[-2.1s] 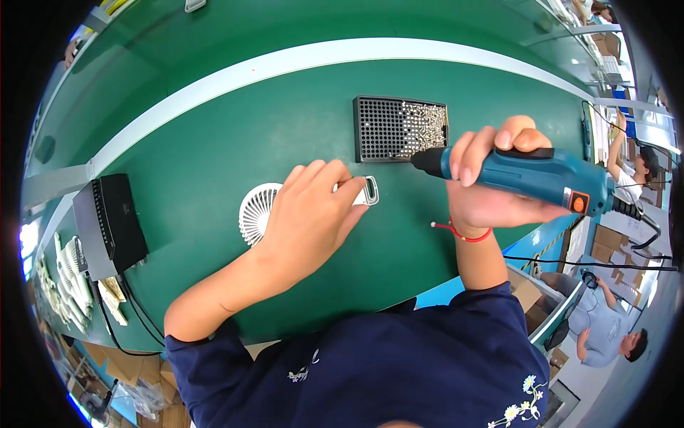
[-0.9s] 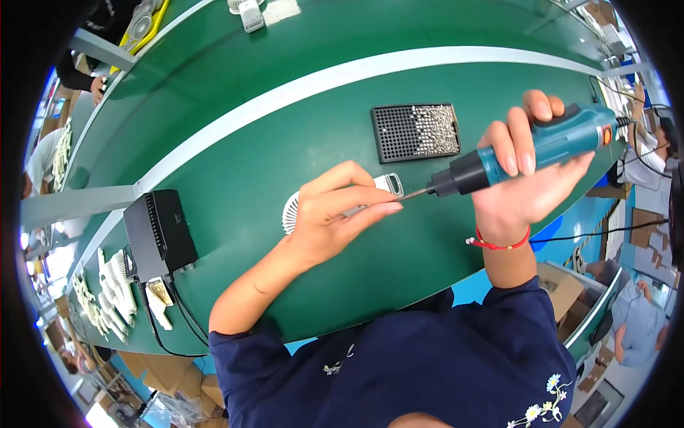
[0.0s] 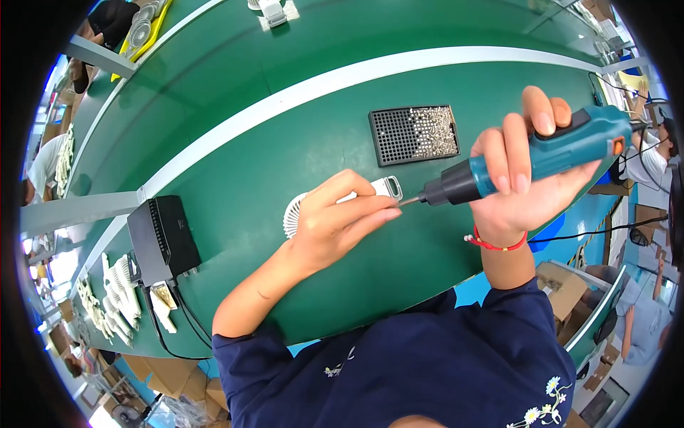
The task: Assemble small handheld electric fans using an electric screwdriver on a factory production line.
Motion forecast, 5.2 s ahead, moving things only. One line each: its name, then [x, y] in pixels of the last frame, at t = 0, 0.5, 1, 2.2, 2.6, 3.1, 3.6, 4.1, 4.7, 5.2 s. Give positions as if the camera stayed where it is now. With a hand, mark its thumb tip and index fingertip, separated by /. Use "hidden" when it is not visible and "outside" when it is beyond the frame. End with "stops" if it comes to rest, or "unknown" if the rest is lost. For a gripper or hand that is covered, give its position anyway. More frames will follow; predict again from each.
teal electric screwdriver: [534, 156] [506, 209] [476, 216] [545, 169] [535, 164] [526, 160] [541, 147] [521, 141] [525, 175] [515, 202]
white handheld fan: [333, 204] [332, 208] [332, 211] outside outside stops
white handheld fan: [271, 10] [271, 10] [271, 10] [271, 10] outside [264, 164] [300, 201] [323, 208] [327, 204] [326, 211]
left hand: [387, 214]/[387, 200] [384, 214]/[391, 197] [381, 211]/[392, 191] [326, 8]/outside outside [307, 146]/[311, 107] [342, 195]/[335, 160] [362, 212]/[360, 176] [385, 214]/[387, 190] [392, 257]/[392, 242]
right hand: [601, 145]/[563, 122] [552, 254]/[461, 176] [509, 242]/[429, 184] [573, 165]/[549, 151] [570, 168]/[541, 139] [557, 156]/[527, 139] [591, 170]/[547, 119] [581, 169]/[511, 112] [604, 173]/[555, 154] [577, 174]/[538, 172]

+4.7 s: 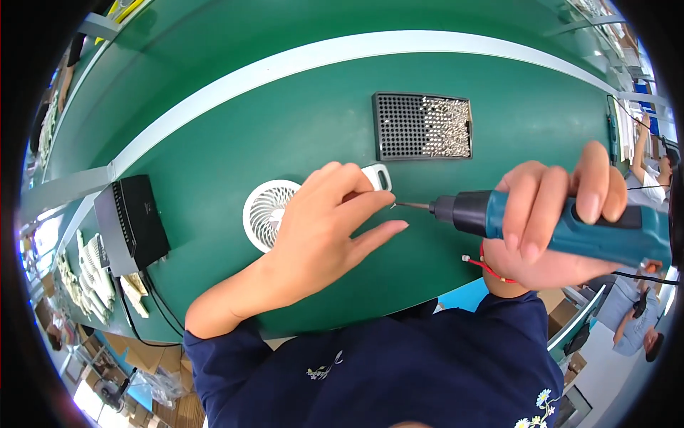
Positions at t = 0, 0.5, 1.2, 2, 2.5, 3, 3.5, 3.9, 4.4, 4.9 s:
teal electric screwdriver: [556, 223] [531, 241] [549, 249] [553, 217] [543, 207] [534, 207] [531, 186] [527, 186] [490, 170] [475, 167]
left hand: [376, 220]/[383, 195] [379, 267]/[382, 254] [330, 204]/[327, 169] [341, 205]/[346, 161] [366, 216]/[364, 172] [362, 199]/[364, 173] [361, 186]/[354, 172] [372, 194]/[371, 182] [358, 197]/[360, 175] [357, 196]/[360, 173]
right hand: [634, 245]/[599, 217] [602, 227]/[569, 220] [610, 267]/[579, 243] [599, 232]/[564, 197] [608, 229]/[555, 181] [609, 270]/[537, 175] [619, 254]/[537, 155] [615, 233]/[519, 156] [581, 246]/[445, 128] [566, 233]/[410, 131]

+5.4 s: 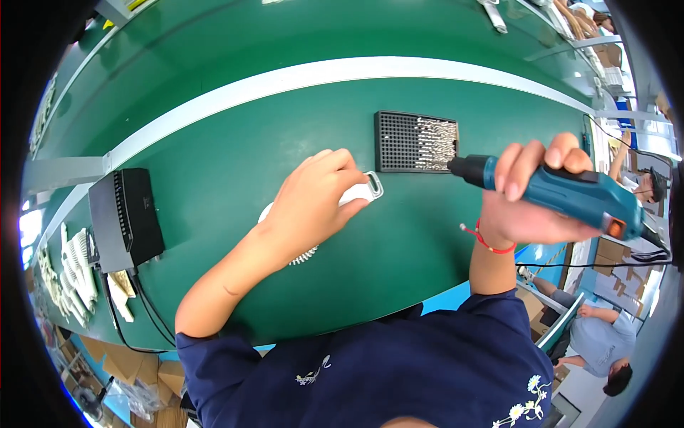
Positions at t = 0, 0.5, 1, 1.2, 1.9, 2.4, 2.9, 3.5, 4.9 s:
teal electric screwdriver: [556, 189] [530, 171] [539, 209] [542, 213] [514, 218] [498, 214] [542, 192] [521, 176] [529, 183]
white handheld fan: [317, 212] [333, 209] [329, 216] [342, 223] [344, 224] [343, 219] [265, 83] outside outside
left hand: [360, 203]/[362, 183] [362, 206]/[365, 186] [381, 220]/[382, 210] [377, 225]/[379, 214] [363, 211]/[374, 192] [357, 209]/[362, 174] [341, 116]/[367, 97] [250, 9]/outside unknown
right hand: [606, 233]/[569, 161] [577, 211]/[528, 139] [604, 239]/[560, 189] [603, 233]/[543, 202] [546, 257]/[465, 184] [539, 247]/[441, 177] [575, 209]/[552, 172] [552, 171]/[534, 152] [547, 178]/[536, 158]

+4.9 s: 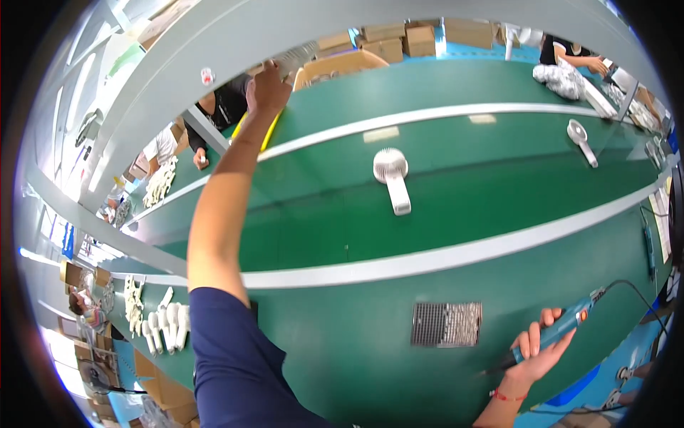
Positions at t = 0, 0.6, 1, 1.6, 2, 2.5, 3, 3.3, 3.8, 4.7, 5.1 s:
teal electric screwdriver: [548, 335] [481, 407] [432, 410] [429, 395] [485, 368] [444, 393] [426, 406] [423, 405] [453, 384] [461, 375] [486, 356]
white handheld fan: [286, 62] [339, 261] [338, 264] [335, 265] [332, 270] [327, 270] [325, 272] [329, 270] [333, 269] [335, 269] [357, 260]
left hand: [289, 79]/[275, 70] [336, 272]/[362, 256] [333, 278]/[367, 261] [333, 277]/[361, 259] [361, 288]/[365, 270] [355, 281]/[357, 269] [358, 286]/[359, 276] [362, 286]/[363, 276] [364, 284]/[367, 274] [365, 285]/[368, 272] [368, 285]/[359, 277]
right hand: [570, 324]/[556, 310] outside/[487, 390] outside/[435, 417] outside/[417, 395] [543, 417]/[510, 364] outside/[454, 396] outside/[417, 399] outside/[415, 396] outside/[447, 375] outside/[463, 369] [552, 413]/[490, 330]

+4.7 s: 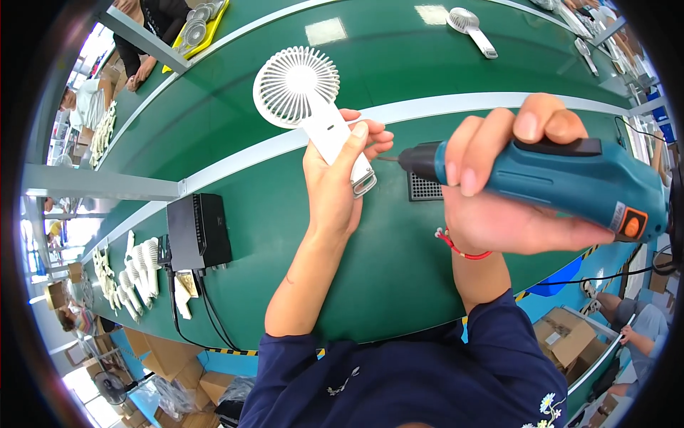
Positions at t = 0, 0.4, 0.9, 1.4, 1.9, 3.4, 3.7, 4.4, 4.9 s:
teal electric screwdriver: [540, 179] [557, 153] [593, 155] [601, 158] [587, 154] [581, 140] [582, 139] [618, 221] [618, 222]
white handheld fan: [316, 113] [339, 108] [362, 145] [312, 145] [267, 148] [163, 78] [125, 93] hidden hidden
left hand: [359, 123]/[357, 115] [357, 135]/[342, 130] [361, 177]/[345, 174] [334, 168]/[329, 167] [272, 163]/[289, 157] [166, 57]/[168, 65] [156, 61]/[165, 67] [310, 164]/[315, 144] [310, 166]/[317, 156]
right hand: [610, 263]/[569, 132] [628, 236]/[570, 91] [656, 225]/[636, 114] [658, 207]/[626, 99] [658, 197]/[619, 107] [634, 159]/[585, 99] [639, 157]/[590, 98] [670, 258]/[667, 197] unknown

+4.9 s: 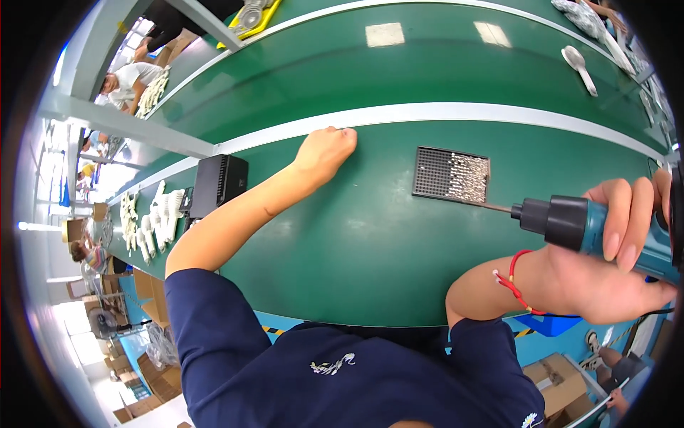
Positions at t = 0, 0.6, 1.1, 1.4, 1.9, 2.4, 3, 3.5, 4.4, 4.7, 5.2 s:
teal electric screwdriver: [609, 233] [612, 227] [600, 210] [606, 216] [612, 224] [613, 232] [612, 233] [613, 233] [606, 233] [611, 233] [613, 230]
left hand: [332, 149]/[340, 141] [421, 178]/[435, 167] [351, 187]/[359, 166] [351, 189]/[360, 173] [404, 176]/[415, 165] [432, 182]/[442, 143] [440, 206]/[455, 187] [458, 219]/[468, 197] [410, 203]/[424, 181] [403, 207]/[419, 189] [417, 226]/[436, 194]

